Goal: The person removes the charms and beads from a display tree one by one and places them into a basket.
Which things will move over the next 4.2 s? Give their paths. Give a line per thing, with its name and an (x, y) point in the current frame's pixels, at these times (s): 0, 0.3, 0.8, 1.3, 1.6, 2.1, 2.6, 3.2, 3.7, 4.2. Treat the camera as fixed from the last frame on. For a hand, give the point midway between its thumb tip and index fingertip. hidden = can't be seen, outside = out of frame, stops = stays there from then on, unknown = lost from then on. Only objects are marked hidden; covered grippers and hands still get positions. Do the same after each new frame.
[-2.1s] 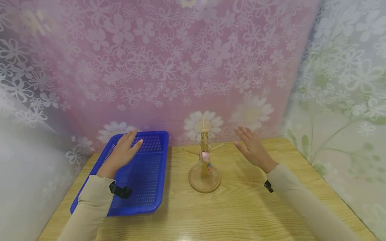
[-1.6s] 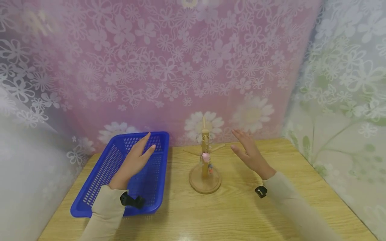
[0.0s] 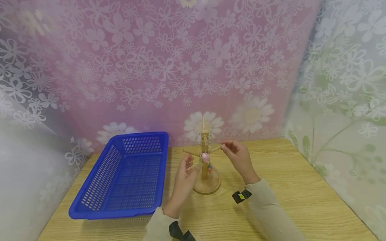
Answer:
pink bead bracelet: (200, 159) (200, 159) (200, 159) (200, 159) (200, 159) (199, 158) (195, 157) (189, 153) (177, 151) (163, 150)
left hand: (199, 160) (201, 162) (206, 160) (206, 160) (206, 160) (204, 157) (199, 153) (193, 149) (181, 146) (167, 146)

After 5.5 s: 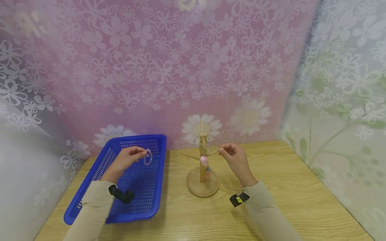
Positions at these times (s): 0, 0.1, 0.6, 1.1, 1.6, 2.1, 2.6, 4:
pink bead bracelet: (148, 157) (147, 157) (145, 163) (143, 166) (139, 176) stops
left hand: (151, 152) (150, 152) (148, 158) (146, 159) (144, 156) (160, 148) (171, 146) (200, 157)

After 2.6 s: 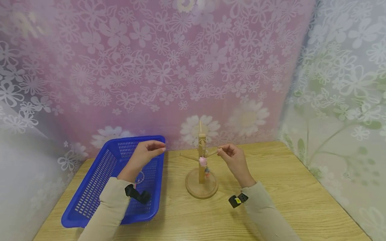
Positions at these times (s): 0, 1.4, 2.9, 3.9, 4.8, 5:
left hand: (170, 147) (199, 158) (207, 159) (208, 159) (207, 156) (206, 155)

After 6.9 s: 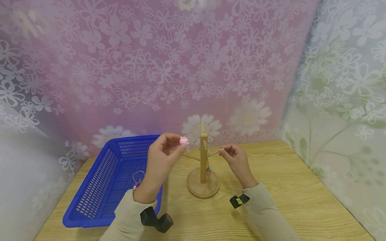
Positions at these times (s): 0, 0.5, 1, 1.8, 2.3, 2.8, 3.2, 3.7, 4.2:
pink charm keychain: (185, 142) (172, 137) (158, 137) (145, 145) (139, 148) (141, 154) (141, 158) (144, 161) (155, 172)
left hand: (188, 141) (176, 137) (161, 137) (148, 143) (143, 147) (145, 152) (146, 155) (149, 159) (150, 160)
right hand: (223, 150) (223, 150) (223, 150) (225, 153) (224, 157) (222, 160) (224, 149) (214, 126) (210, 127)

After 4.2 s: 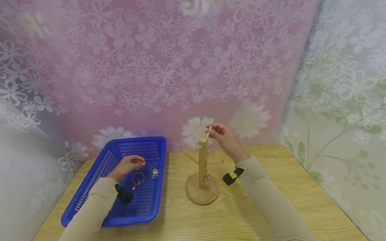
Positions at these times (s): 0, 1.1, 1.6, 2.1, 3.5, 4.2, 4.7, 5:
left hand: (149, 162) (161, 152) (171, 153) (184, 160) (203, 176) (206, 176) stops
right hand: (211, 129) (223, 133) (224, 136) stops

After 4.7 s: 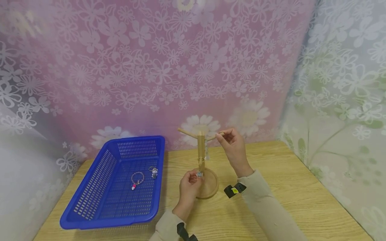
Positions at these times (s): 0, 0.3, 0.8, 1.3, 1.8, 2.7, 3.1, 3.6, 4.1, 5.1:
blue and orange charm keychain: (200, 175) (200, 175) (202, 175) (200, 174) (197, 172) (180, 168) (173, 173) (160, 173) (152, 170) (136, 160)
left hand: (205, 176) (207, 177) (209, 176) (208, 174) (204, 173) (188, 169) (180, 174) (167, 174) (158, 170) (142, 158)
right hand: (222, 135) (222, 135) (222, 135) (222, 136) (223, 136) (223, 139) (223, 140) (222, 142) (216, 141) (210, 141)

